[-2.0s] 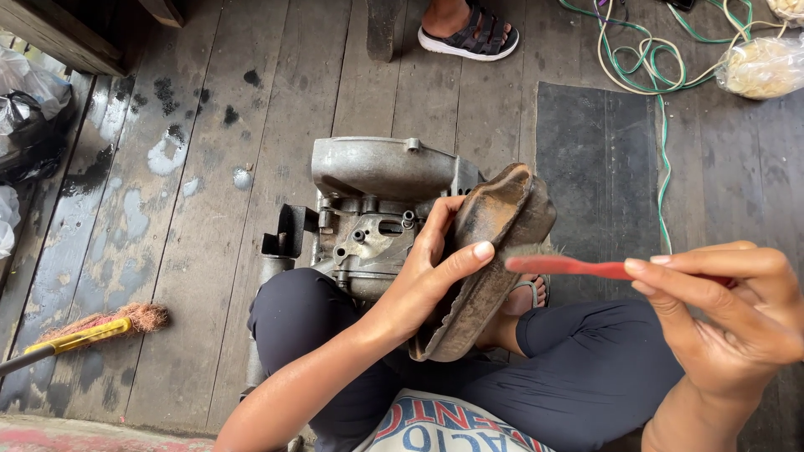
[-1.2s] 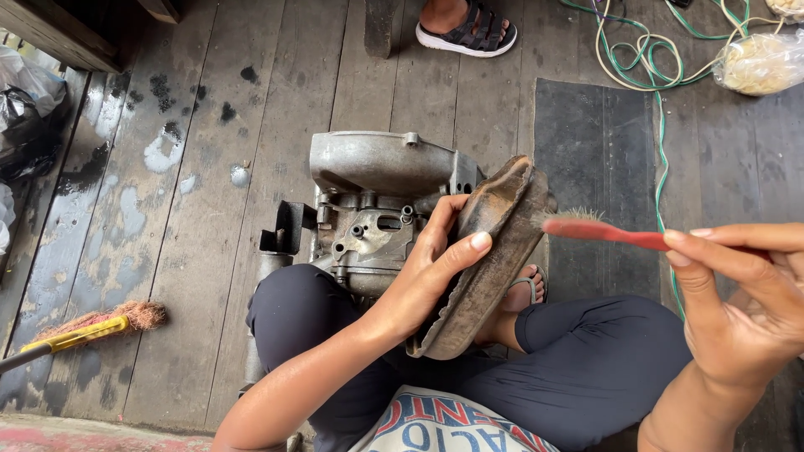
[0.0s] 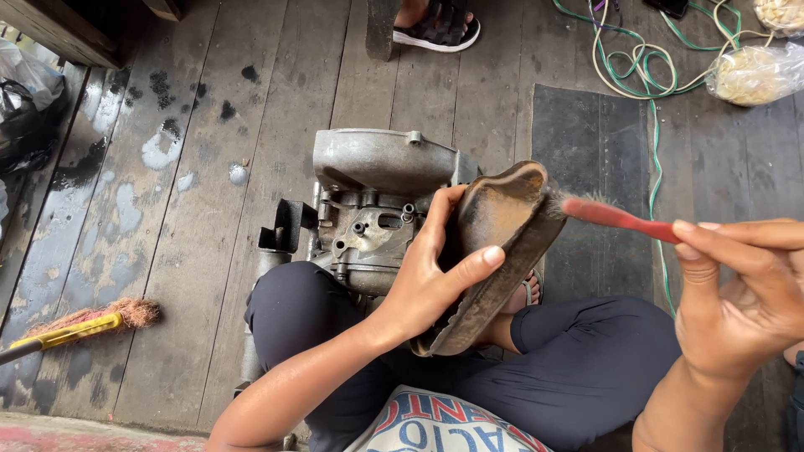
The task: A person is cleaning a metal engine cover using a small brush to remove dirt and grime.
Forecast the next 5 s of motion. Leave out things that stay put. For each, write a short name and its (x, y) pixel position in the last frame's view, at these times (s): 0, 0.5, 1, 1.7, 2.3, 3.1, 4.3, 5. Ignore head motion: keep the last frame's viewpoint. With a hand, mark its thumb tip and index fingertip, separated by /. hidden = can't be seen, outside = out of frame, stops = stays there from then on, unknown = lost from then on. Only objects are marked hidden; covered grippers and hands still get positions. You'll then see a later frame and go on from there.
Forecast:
rusty metal engine cover: (496, 251) (470, 245) (491, 244) (488, 249) (484, 254) stops
red toothbrush: (653, 229) (526, 302) (590, 272) (572, 273) (573, 272) (571, 275) (584, 260) (586, 264)
left hand: (493, 256)/(480, 194) (458, 220)/(476, 199) (512, 282)/(456, 178) (494, 261)/(465, 182) (480, 246)/(476, 191) (480, 247)/(479, 195) (483, 244)/(480, 194) (482, 241)/(477, 191)
right hand: (671, 228)/(687, 231) (558, 302)/(553, 297) (616, 257)/(623, 260) (593, 270)/(601, 260) (591, 273)/(600, 270) (591, 277)/(598, 268) (596, 274)/(596, 260) (601, 274)/(600, 259)

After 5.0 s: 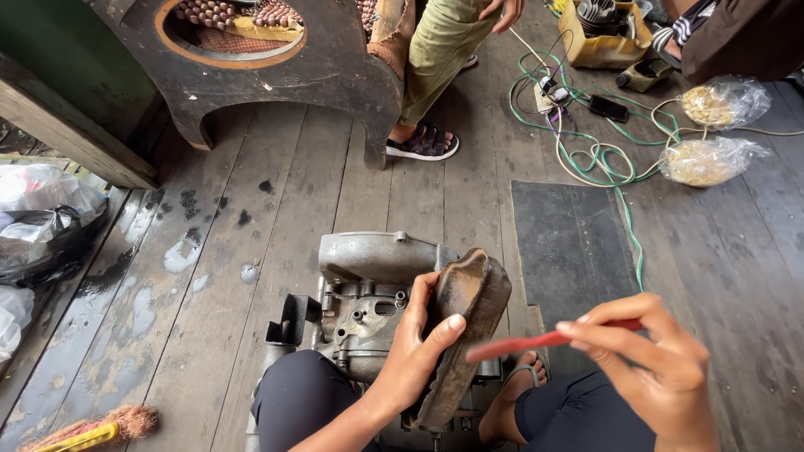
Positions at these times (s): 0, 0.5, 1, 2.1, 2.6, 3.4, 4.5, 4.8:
red toothbrush: (553, 338) (528, 357) (514, 372) (519, 367) (566, 322) (557, 327) (552, 328) (578, 316)
right hand: (568, 347)/(562, 333) (554, 362)/(544, 348) (544, 366)/(534, 352) (549, 363)/(536, 349) (579, 334)/(574, 316) (574, 336)/(569, 320) (571, 337)/(563, 324) (594, 325)/(582, 309)

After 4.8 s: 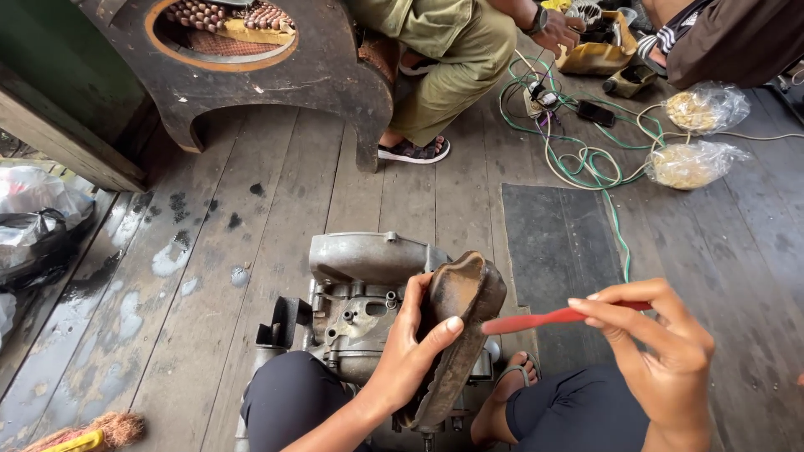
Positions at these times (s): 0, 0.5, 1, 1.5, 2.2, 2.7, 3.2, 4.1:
red toothbrush: (565, 315) (513, 362) (535, 336) (533, 341) (551, 319) (513, 365) (541, 338) (521, 355)
right hand: (581, 324)/(570, 309) (546, 356)/(528, 344) (563, 337)/(550, 322) (558, 345)/(547, 334) (569, 328)/(560, 313) (548, 359)/(530, 345) (566, 337)/(558, 323) (549, 354)/(541, 342)

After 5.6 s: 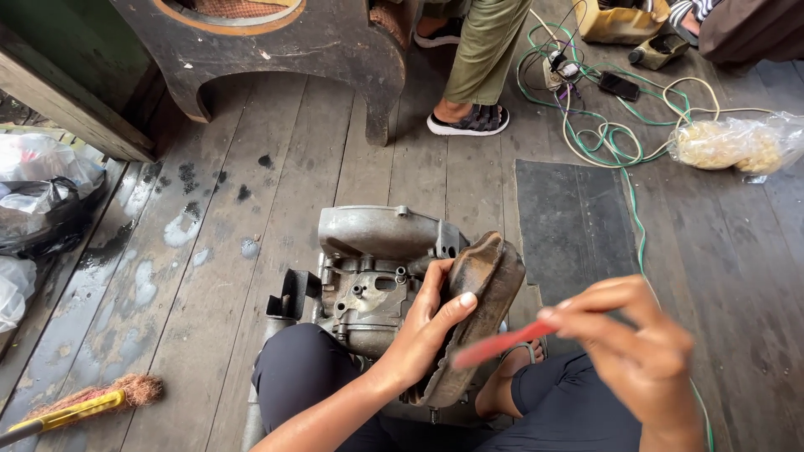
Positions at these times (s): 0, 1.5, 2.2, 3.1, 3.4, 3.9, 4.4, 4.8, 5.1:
red toothbrush: (531, 331) (543, 327) (562, 311) (524, 342) (514, 350) (546, 317) (554, 306) (529, 326) (568, 298)
right hand: (559, 329)/(550, 316) (568, 327)/(561, 315) (581, 316)/(575, 304) (555, 332)/(545, 324) (545, 340)/(535, 327) (574, 315)/(565, 302) (573, 310)/(566, 301) (554, 326)/(545, 315) (583, 301)/(577, 291)

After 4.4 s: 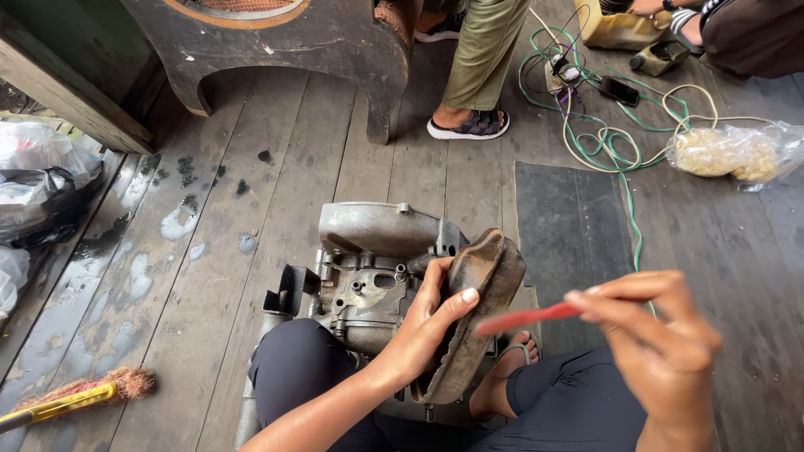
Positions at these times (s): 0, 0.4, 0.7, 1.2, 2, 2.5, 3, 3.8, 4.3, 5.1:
red toothbrush: (558, 310) (532, 329) (571, 302) (517, 357) (515, 358) (560, 315) (563, 309) (520, 348) (524, 341) (541, 329)
right hand: (576, 314)/(570, 305) (556, 329)/(549, 319) (586, 306)/(581, 295) (546, 350)/(540, 339) (551, 351)/(539, 337) (584, 313)/(583, 303) (578, 314)/(577, 304) (550, 341)/(541, 328) (555, 333)/(546, 324) (573, 325)/(563, 318)

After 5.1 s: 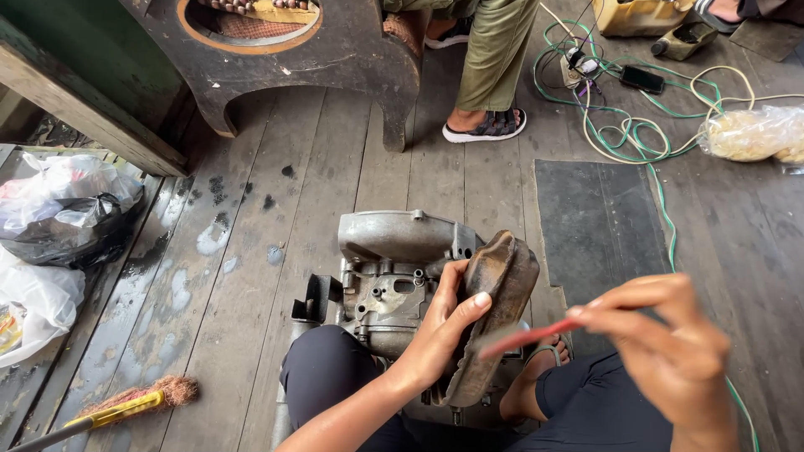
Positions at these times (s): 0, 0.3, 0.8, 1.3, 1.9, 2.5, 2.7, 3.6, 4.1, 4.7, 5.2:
red toothbrush: (558, 326) (535, 354) (581, 310) (570, 314) (557, 322) (542, 341) (565, 323) (554, 334) (545, 344) (560, 329) (535, 349)
right hand: (592, 321)/(579, 315) (571, 348)/(554, 333) (604, 311)/(596, 301) (592, 318)/(580, 310) (585, 323)/(577, 310) (573, 341)/(560, 324) (587, 328)/(580, 315) (582, 335)/(571, 322) (577, 339)/(566, 329) (585, 333)/(575, 319) (569, 345)/(555, 332)

